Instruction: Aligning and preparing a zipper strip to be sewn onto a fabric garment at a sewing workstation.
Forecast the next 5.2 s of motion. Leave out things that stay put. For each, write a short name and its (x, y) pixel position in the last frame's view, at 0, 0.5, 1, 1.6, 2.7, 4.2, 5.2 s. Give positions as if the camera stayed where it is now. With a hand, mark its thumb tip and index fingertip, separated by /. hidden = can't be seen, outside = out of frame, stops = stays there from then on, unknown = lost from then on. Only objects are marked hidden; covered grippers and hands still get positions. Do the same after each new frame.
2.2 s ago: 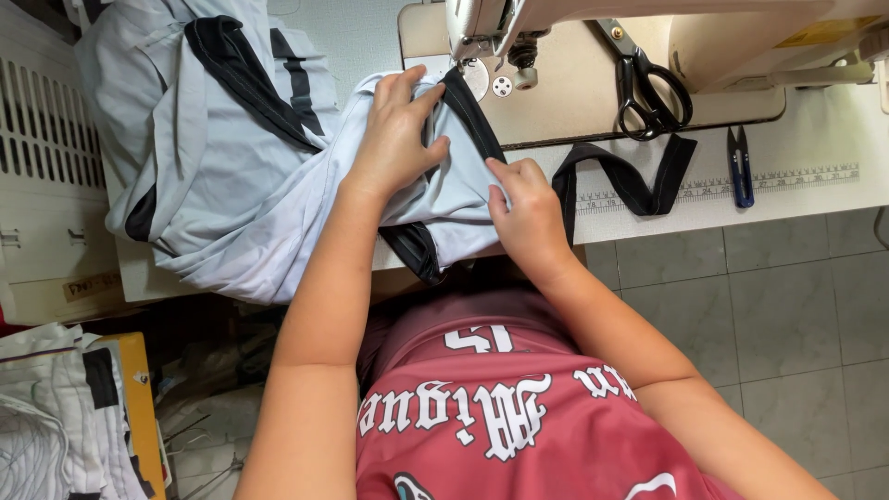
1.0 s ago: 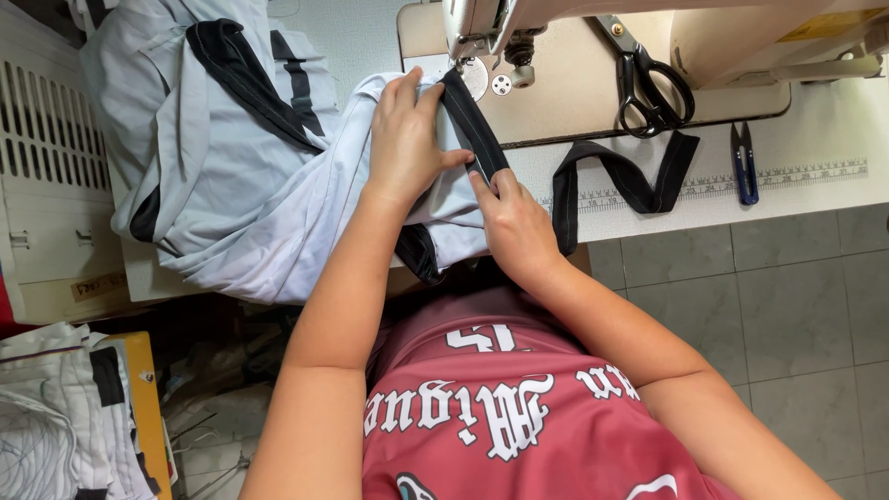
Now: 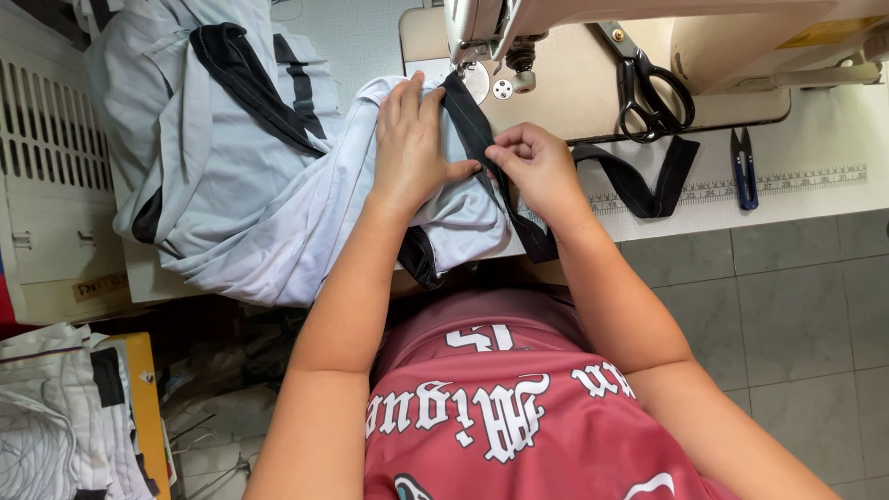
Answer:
long black zipper strip: (535, 242) (530, 246) (564, 183) (564, 182) (566, 181) (570, 185) (568, 189)
left hand: (479, 169)/(440, 90) (470, 168)/(439, 92) (460, 167)/(437, 94) (453, 125)/(438, 90) (448, 131)/(437, 103) (450, 129)/(442, 109) (454, 130)/(448, 108)
right hand: (491, 151)/(496, 149) (486, 158)/(469, 142) (489, 166)/(462, 143) (487, 170)/(463, 139) (466, 130)/(455, 102) (478, 125)/(482, 94) (477, 134)/(465, 103)

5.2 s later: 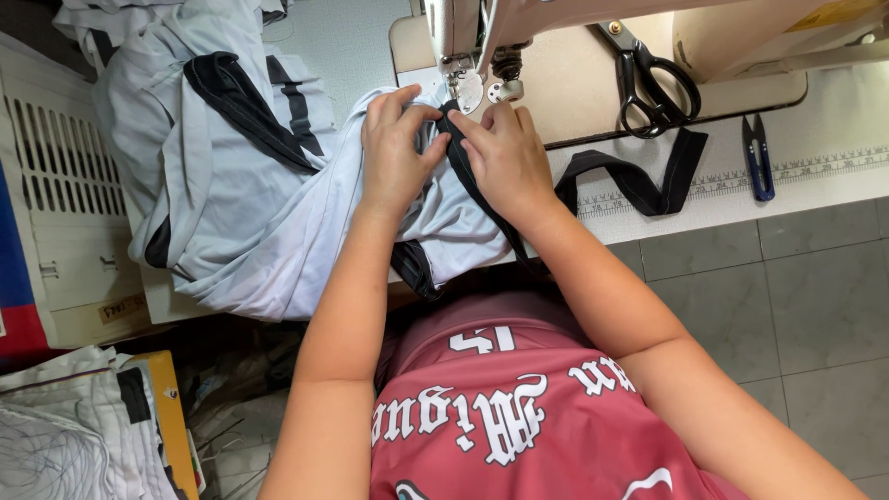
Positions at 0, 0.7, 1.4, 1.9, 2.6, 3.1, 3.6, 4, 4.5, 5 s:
light blue garment with black trim: (294, 192) (293, 178) (291, 174) (291, 169) (293, 168) (291, 180) (290, 189) (294, 183) stops
long black zipper strip: (565, 192) (564, 181) (568, 163) (570, 156) (571, 157) (559, 179) (540, 208) (543, 226) (552, 195) (552, 195)
left hand: (445, 139)/(437, 118) (450, 127)/(443, 108) (451, 123)/(443, 102) (451, 112)/(440, 85) (452, 111)/(441, 82) (481, 238)/(479, 215) (496, 236)/(481, 227) (491, 226)/(480, 228) (491, 250)/(488, 247) (472, 257)/(466, 240)
right hand: (469, 141)/(454, 112) (465, 139)/(460, 105) (466, 136)/(465, 98) (465, 125)/(467, 84) (467, 122)/(466, 81) (507, 230)/(505, 182) (547, 168)/(529, 169) (555, 188)/(525, 183) (497, 213)/(498, 210) (498, 220)/(503, 197)

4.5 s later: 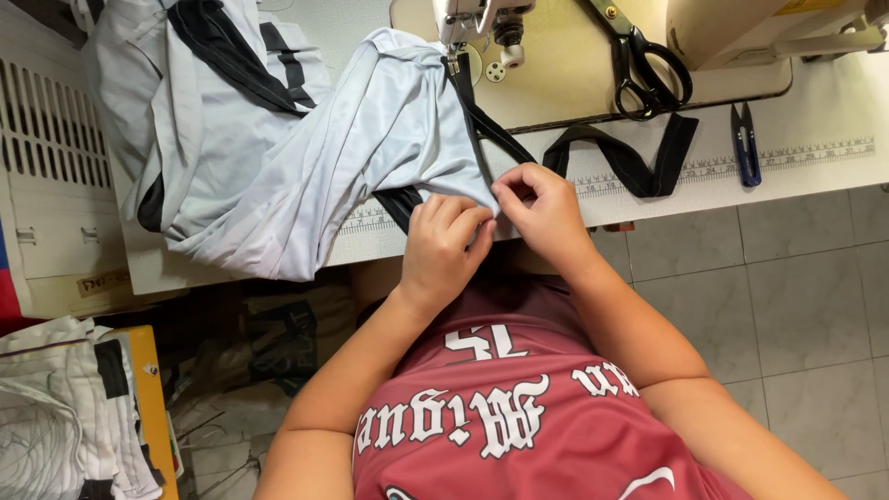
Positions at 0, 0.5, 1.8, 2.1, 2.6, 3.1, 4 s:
left hand: (490, 220)/(487, 218) (470, 231)/(465, 210) (413, 229)/(419, 215) (425, 234)/(429, 211) (456, 194)/(464, 173) (458, 201)/(450, 176) (461, 196)/(461, 167)
right hand: (495, 187)/(497, 184) (497, 194)/(503, 170) (496, 198)/(487, 175) (480, 206)/(482, 162) (489, 198)/(480, 185) (493, 205)/(481, 199) (494, 209)/(479, 195)

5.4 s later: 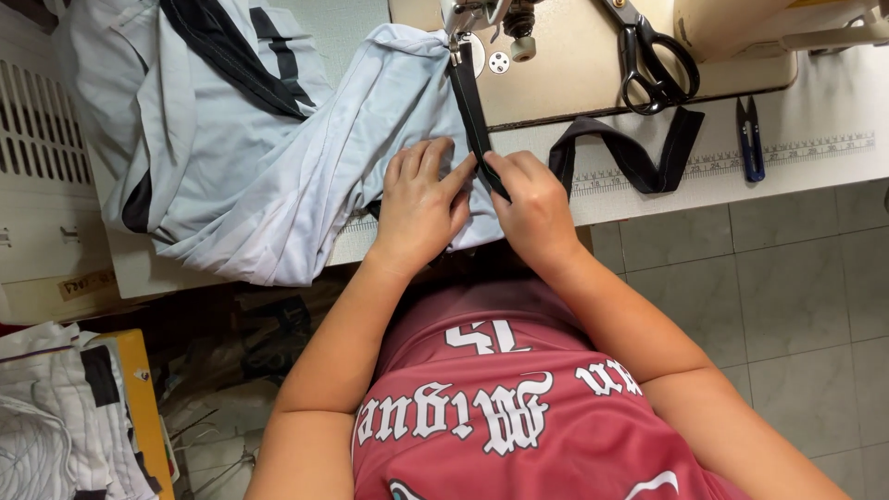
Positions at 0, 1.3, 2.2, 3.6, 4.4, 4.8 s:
left hand: (463, 190)/(474, 158) (463, 195)/(466, 167) (461, 195)/(465, 149) (460, 194)/(470, 146) (453, 161)/(462, 110) (453, 129)/(452, 83)
right hand: (501, 179)/(488, 159) (490, 203)/(481, 192) (474, 210)/(473, 194) (472, 215)/(470, 191) (469, 190)/(466, 157) (466, 162)/(462, 122)

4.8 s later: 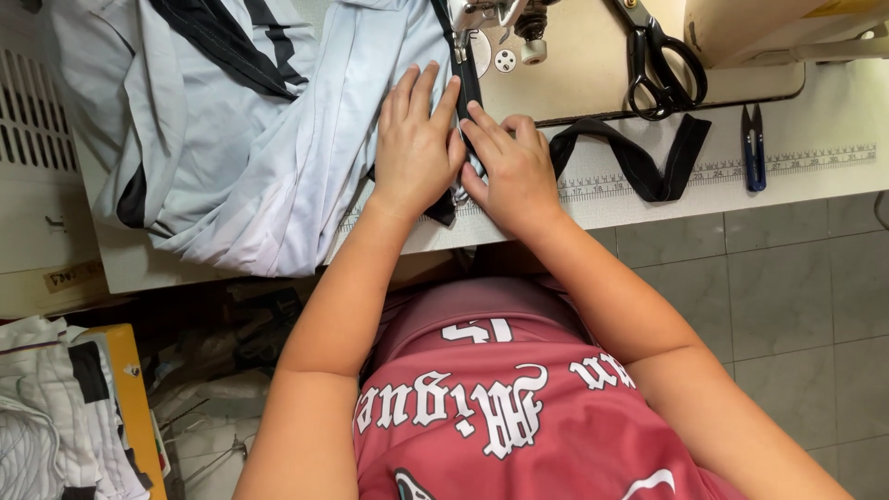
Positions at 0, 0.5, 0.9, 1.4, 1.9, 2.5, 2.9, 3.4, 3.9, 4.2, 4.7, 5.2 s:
light blue garment with black trim: (285, 132) (277, 128) (270, 128) (266, 116) (264, 100) (256, 100) (238, 100) (263, 107) (271, 122) stops
long black zipper strip: (561, 150) (565, 149) (565, 151) (576, 146) (588, 133) (587, 134) (586, 135) (585, 135) (552, 105) (541, 134) (566, 155) (567, 162)
left hand: (455, 128)/(456, 80) (446, 104)/(445, 59) (438, 49)/(446, 8) outside outside outside outside outside (457, 165)/(459, 164) (456, 165)/(457, 167) (453, 176)/(455, 177) (363, 144)/(374, 106)
right hand: (467, 162)/(465, 122) (462, 133)/(460, 96) (463, 136)/(459, 95) (465, 134)/(461, 95) (467, 131)/(463, 92) (469, 131)/(465, 92) (467, 133)/(464, 94) (478, 125)/(488, 81) (530, 95)/(528, 85) (525, 102)/(520, 90) (464, 124)/(472, 115) (477, 113)/(475, 104)

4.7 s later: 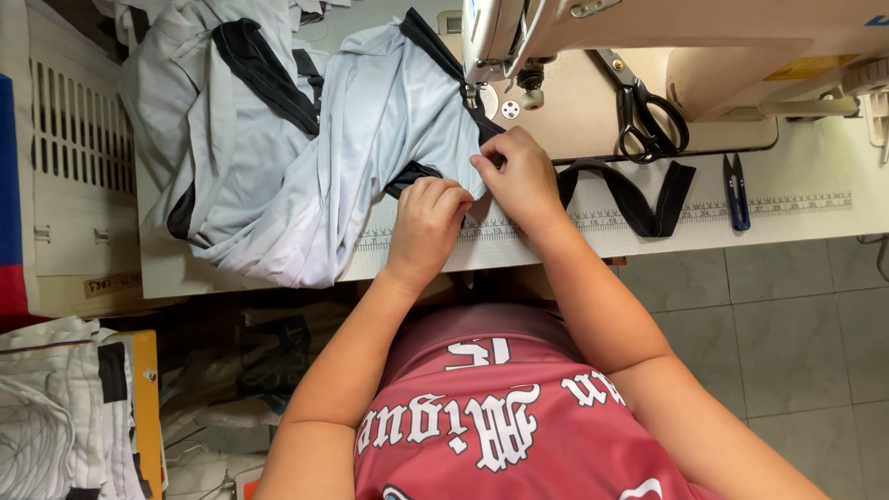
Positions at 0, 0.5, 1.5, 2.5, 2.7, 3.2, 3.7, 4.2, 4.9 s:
long black zipper strip: (565, 181) (566, 187) (566, 187) (566, 187) (566, 187) (538, 172) (545, 148) stops
left hand: (467, 201)/(468, 201) (390, 171)/(402, 139) (381, 158)/(410, 143) (473, 182)/(482, 170) (447, 183)/(444, 149) (471, 202)/(474, 183) (487, 207)/(495, 196) (463, 179)/(464, 147) (463, 185)/(479, 165)
right hand: (477, 158)/(484, 152) (489, 149)/(487, 143) (457, 173)/(464, 120) (474, 200)/(477, 201) (496, 203)/(494, 205) (517, 146)/(517, 140) (490, 169)/(505, 163) (484, 180)/(498, 177) (503, 180)/(509, 164)

